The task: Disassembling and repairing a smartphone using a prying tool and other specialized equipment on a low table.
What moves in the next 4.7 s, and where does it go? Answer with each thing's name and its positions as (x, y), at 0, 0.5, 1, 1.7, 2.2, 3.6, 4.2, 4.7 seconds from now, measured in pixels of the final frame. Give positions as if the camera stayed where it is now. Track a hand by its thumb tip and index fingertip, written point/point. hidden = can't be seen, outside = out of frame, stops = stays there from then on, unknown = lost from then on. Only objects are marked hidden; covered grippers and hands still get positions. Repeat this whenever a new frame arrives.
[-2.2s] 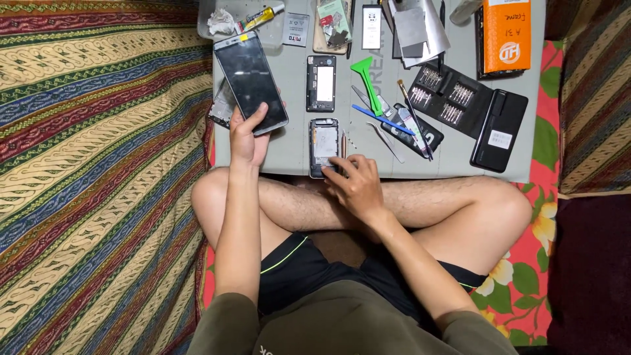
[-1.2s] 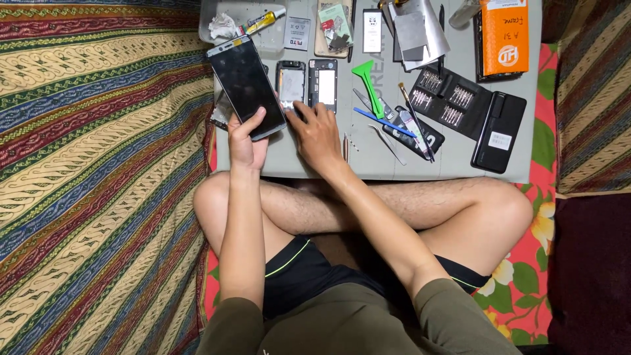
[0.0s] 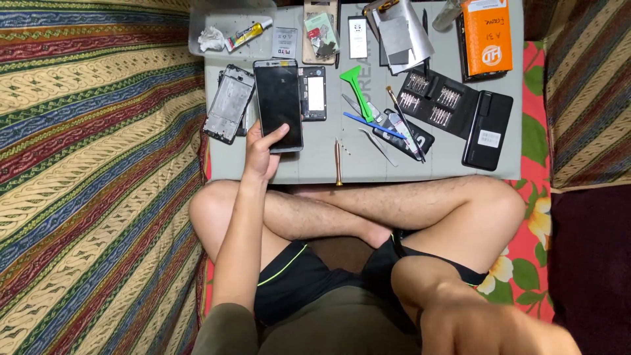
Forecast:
large smartphone with open black back: (279, 106) (259, 102) (326, 134) (293, 138) (295, 140) (302, 141) stops
thin dark-handled brush: (405, 123) (405, 123) (405, 123) (405, 123) (410, 121) (339, 137) (335, 143) (320, 178)
left hand: (286, 126)/(279, 113) (273, 119)/(261, 105) (323, 138)/(323, 132) (257, 112)/(305, 112) (261, 112)/(308, 112) (276, 113)/(318, 121) stops
right hand: (430, 263)/(425, 257) (349, 172)/(349, 161) (335, 172)/(343, 149) (394, 146)/(395, 139) (421, 141)/(422, 140) (358, 151)/(356, 151) (356, 160)/(354, 159) (339, 184)/(338, 185)

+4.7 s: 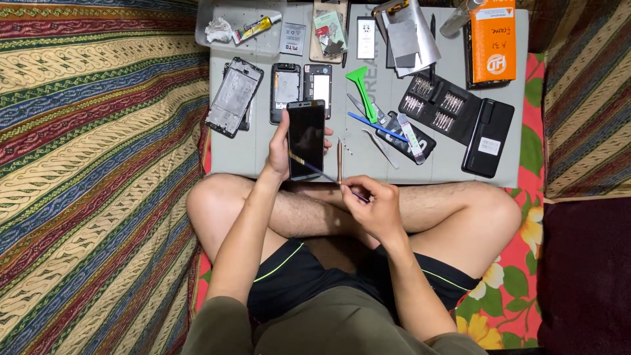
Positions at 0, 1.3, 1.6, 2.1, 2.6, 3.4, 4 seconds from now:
thin dark-handled brush: (329, 178) (340, 184) (359, 177) (354, 180) (357, 159) (333, 143) (352, 150)
left hand: (279, 110)/(321, 118) (265, 107)/(313, 109) (266, 106)/(314, 109) (267, 107)/(314, 110) (275, 108)/(320, 113) (280, 111)/(323, 117) (292, 121)/(306, 119)
right hand: (344, 186)/(343, 186) (358, 188)/(355, 187) (379, 180)/(377, 182) (375, 176)/(372, 179) (383, 164)/(381, 164) (356, 155)/(353, 155) (372, 170)/(368, 165)

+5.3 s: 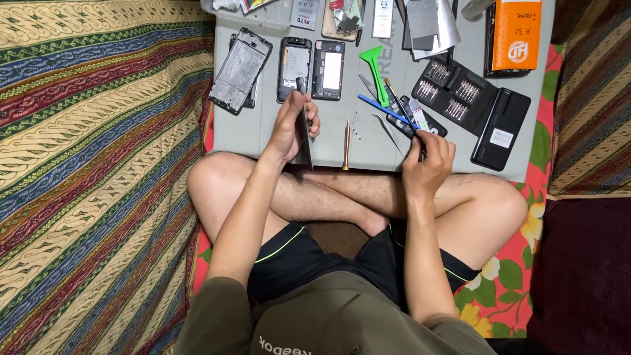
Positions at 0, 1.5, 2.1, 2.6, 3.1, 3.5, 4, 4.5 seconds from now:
large smartphone with open black back: (303, 124) (306, 121) (317, 114) (319, 115) stops
curved metal tweezers: (390, 135) (386, 131) (382, 134) (379, 133) (363, 136) (361, 137) (350, 137) (349, 138)
left hand: (295, 93)/(306, 98) (296, 91)/(302, 98) (312, 104)/(298, 86) (318, 113)/(302, 87) (321, 115)/(305, 88) (322, 114)/(309, 91) (322, 114)/(314, 99) (320, 113)/(313, 100)
right hand: (416, 137)/(416, 133) (388, 141)/(390, 132) (385, 143)/(388, 136) (385, 141)/(387, 137) (367, 144)/(367, 135) (362, 143)/(363, 136) (355, 144)/(355, 143) (355, 144)/(356, 144)

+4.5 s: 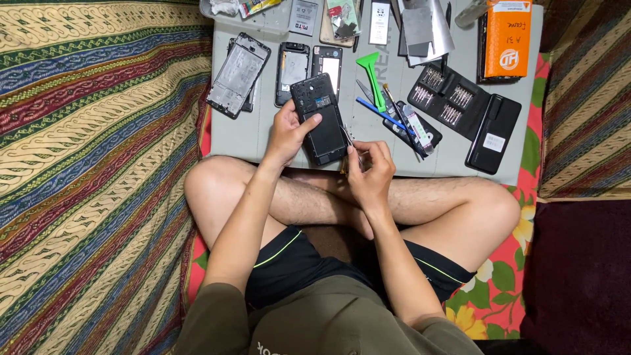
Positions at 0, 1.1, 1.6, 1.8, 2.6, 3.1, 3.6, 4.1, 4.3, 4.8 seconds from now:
curved metal tweezers: (349, 141) (343, 128) (343, 127) (342, 127) (340, 126) stops
left hand: (318, 116)/(311, 103) (327, 125)/(321, 111) stops
right hand: (352, 147)/(354, 147) (348, 133)/(348, 133) (347, 134)/(348, 134) (345, 135)/(346, 136) (344, 135)/(345, 133) (345, 137)/(346, 135) (345, 138)/(345, 136) (343, 138)/(343, 135) stops

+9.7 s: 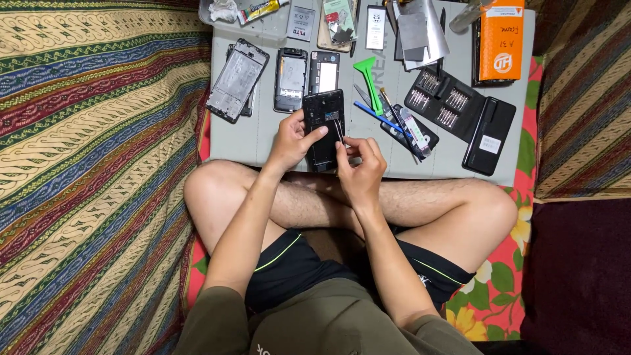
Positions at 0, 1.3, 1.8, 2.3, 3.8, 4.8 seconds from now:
curved metal tweezers: (339, 133) (340, 133) (339, 134) (341, 134) (340, 135) (344, 182)
left hand: (325, 130)/(320, 117) (325, 130)/(321, 118) (325, 131)/(321, 118) (326, 131)/(321, 118) (324, 130)/(321, 119) (313, 119)/(308, 110)
right hand: (339, 143)/(344, 139) (339, 142)/(345, 138) (339, 143)/(344, 139) (342, 144)/(346, 140) (340, 143)/(344, 140) (343, 184)/(342, 177)

